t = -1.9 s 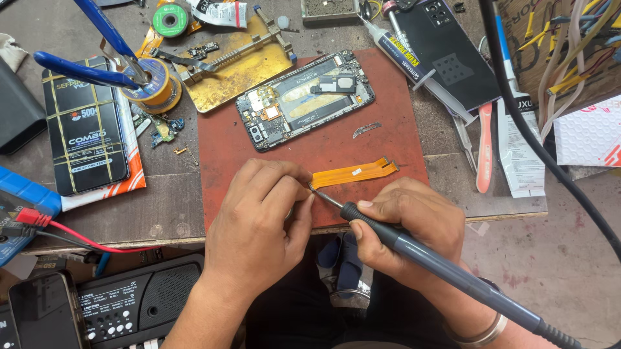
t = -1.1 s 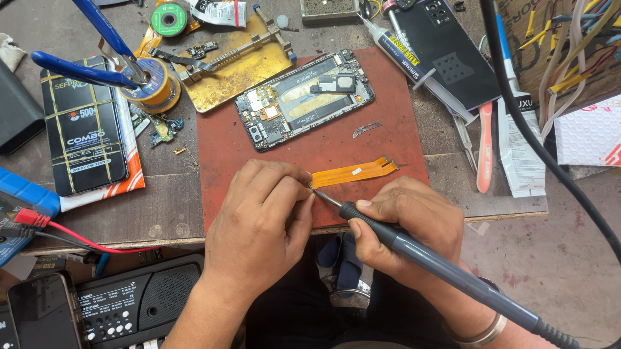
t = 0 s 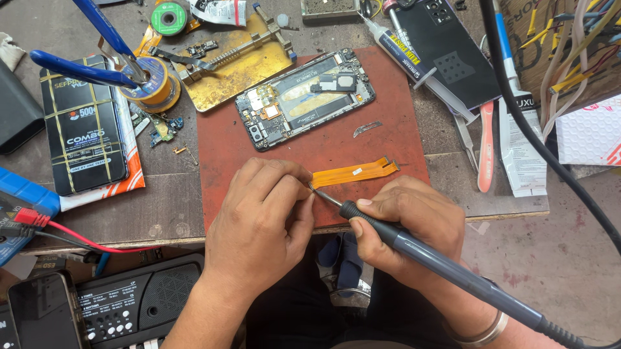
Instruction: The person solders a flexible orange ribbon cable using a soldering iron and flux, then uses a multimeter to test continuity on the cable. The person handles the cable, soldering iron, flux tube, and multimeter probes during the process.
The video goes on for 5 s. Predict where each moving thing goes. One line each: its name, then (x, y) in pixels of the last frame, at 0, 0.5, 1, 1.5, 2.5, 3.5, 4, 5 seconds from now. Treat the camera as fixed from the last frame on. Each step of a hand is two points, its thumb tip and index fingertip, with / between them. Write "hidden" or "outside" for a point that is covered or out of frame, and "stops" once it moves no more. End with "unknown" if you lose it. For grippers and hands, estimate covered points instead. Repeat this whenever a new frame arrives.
grey soldering iron: (441, 264) (441, 264) (440, 265) (435, 238) (431, 260) (398, 237) stops
orange ribbon cable: (353, 173) (354, 174) (353, 175) (346, 176) (353, 175) (331, 177) stops
right hand: (354, 218)/(367, 208) (355, 217)/(367, 209) (354, 218)/(366, 210) (362, 203)/(379, 168) (366, 224)/(375, 198) (338, 203)/(342, 180) (344, 203)/(344, 181) (344, 199)/(344, 178)

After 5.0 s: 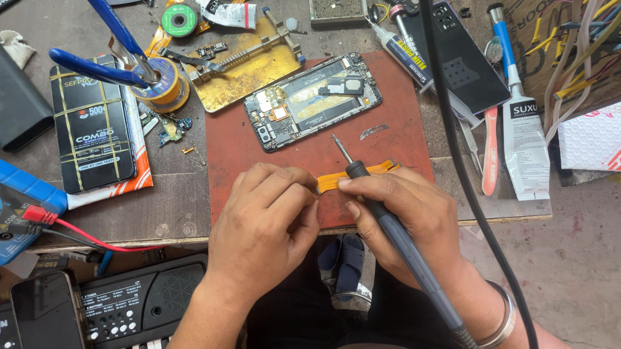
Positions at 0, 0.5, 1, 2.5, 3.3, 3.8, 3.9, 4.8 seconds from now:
grey soldering iron: (401, 239) (401, 240) (401, 241) (401, 242) (422, 243) (439, 254) (439, 258) (449, 264)
orange ribbon cable: (338, 179) (338, 180) (338, 181) (338, 180) (351, 178) (357, 176) stops
right hand: (350, 202)/(351, 180) (351, 203)/(349, 183) (351, 203)/(350, 183) (348, 206)/(347, 186) (363, 213)/(362, 182) (369, 222)/(369, 185) (370, 221)/(376, 183) (367, 227)/(375, 215)

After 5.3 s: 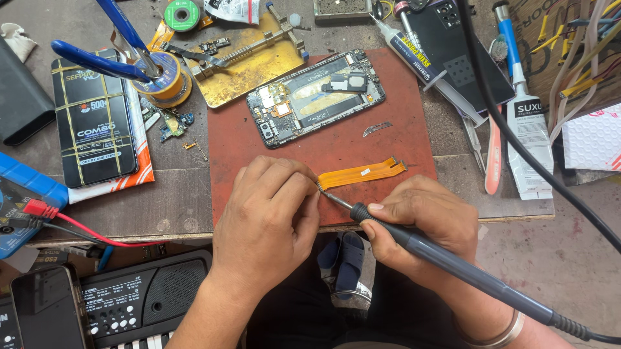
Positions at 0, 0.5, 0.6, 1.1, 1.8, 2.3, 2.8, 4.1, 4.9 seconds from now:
grey soldering iron: (448, 260) (448, 260) (448, 260) (451, 259) (457, 250) (458, 249) (458, 251) (412, 240) (413, 243)
orange ribbon cable: (360, 174) (361, 173) (361, 173) (361, 172) (360, 172) (361, 173) (362, 173) (340, 179) (344, 179)
right hand: (366, 223)/(375, 212) (365, 222)/(376, 210) (364, 221)/(375, 211) (367, 216)/(382, 210) (370, 208)/(387, 209) (370, 208)/(386, 206) (369, 209)/(385, 207) (346, 209)/(360, 174) (351, 209)/(361, 179)

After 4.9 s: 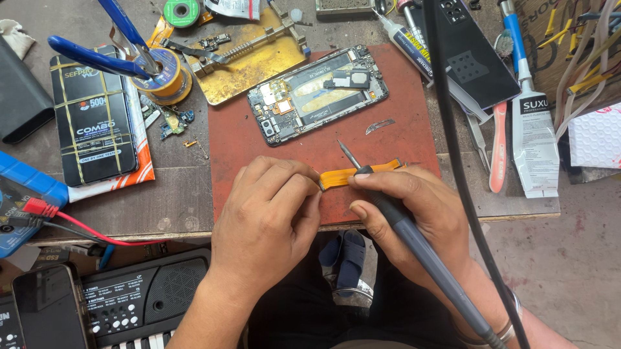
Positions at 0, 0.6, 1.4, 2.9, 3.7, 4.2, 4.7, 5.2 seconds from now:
grey soldering iron: (415, 241) (441, 257) (451, 259) (452, 257) (451, 257) (450, 255) (455, 257) (464, 251)
orange ribbon cable: (346, 176) (363, 176) stops
right hand: (353, 207)/(363, 177) (369, 219)/(375, 193) (362, 223)/(367, 200) (363, 219)/(373, 199) (363, 219)/(373, 199) (362, 217)/(373, 200) (365, 219)/(376, 200) (377, 210)/(387, 189)

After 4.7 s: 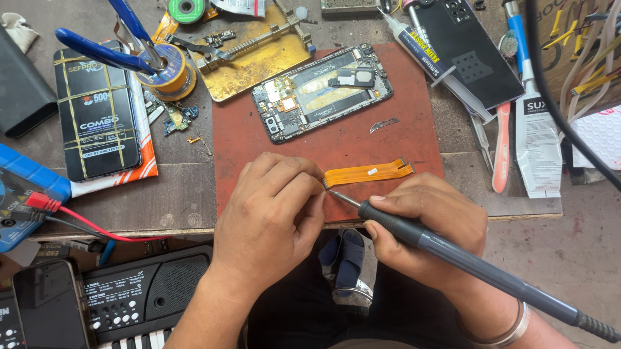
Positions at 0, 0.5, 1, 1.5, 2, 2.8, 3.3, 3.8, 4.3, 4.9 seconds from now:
grey soldering iron: (457, 256) (469, 255) (483, 266) (491, 282) (502, 256) outside outside outside outside outside
orange ribbon cable: (368, 173) (364, 174) (361, 172) (342, 175) (366, 176) stops
left hand: (318, 197)/(315, 193) (316, 195)/(312, 192) (320, 191)/(312, 186) (317, 183)/(310, 180) (313, 163)/(300, 151) (325, 172)/(313, 148) (322, 170)/(314, 153) (320, 171)/(314, 153) stops
right hand: (367, 218)/(378, 198) (379, 209)/(390, 188) (379, 191)/(386, 171) (371, 177)/(377, 157) (389, 149)/(410, 121) outside outside outside outside outside

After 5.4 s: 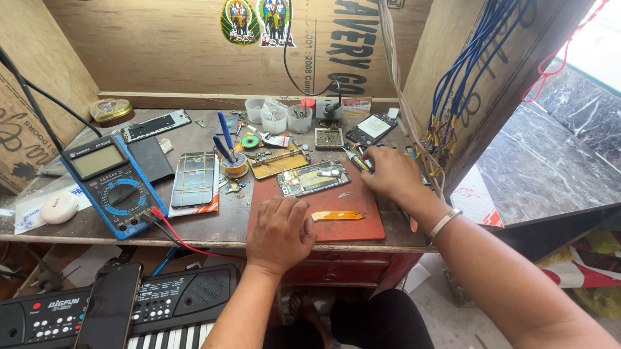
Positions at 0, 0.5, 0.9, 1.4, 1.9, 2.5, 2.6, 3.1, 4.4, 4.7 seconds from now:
flux paste syringe: (360, 163) (370, 162) (367, 200) (359, 237) (357, 243) stops
left hand: (307, 221)/(305, 205) (311, 225)/(306, 210) (314, 230)/(306, 223) (312, 233)/(306, 228) (313, 230)/(311, 226) stops
right hand: (363, 174)/(365, 158) (380, 178)/(379, 169) (392, 234)/(386, 215) (386, 277)/(383, 257) (381, 280)/(381, 265) (378, 278)/(379, 263) stops

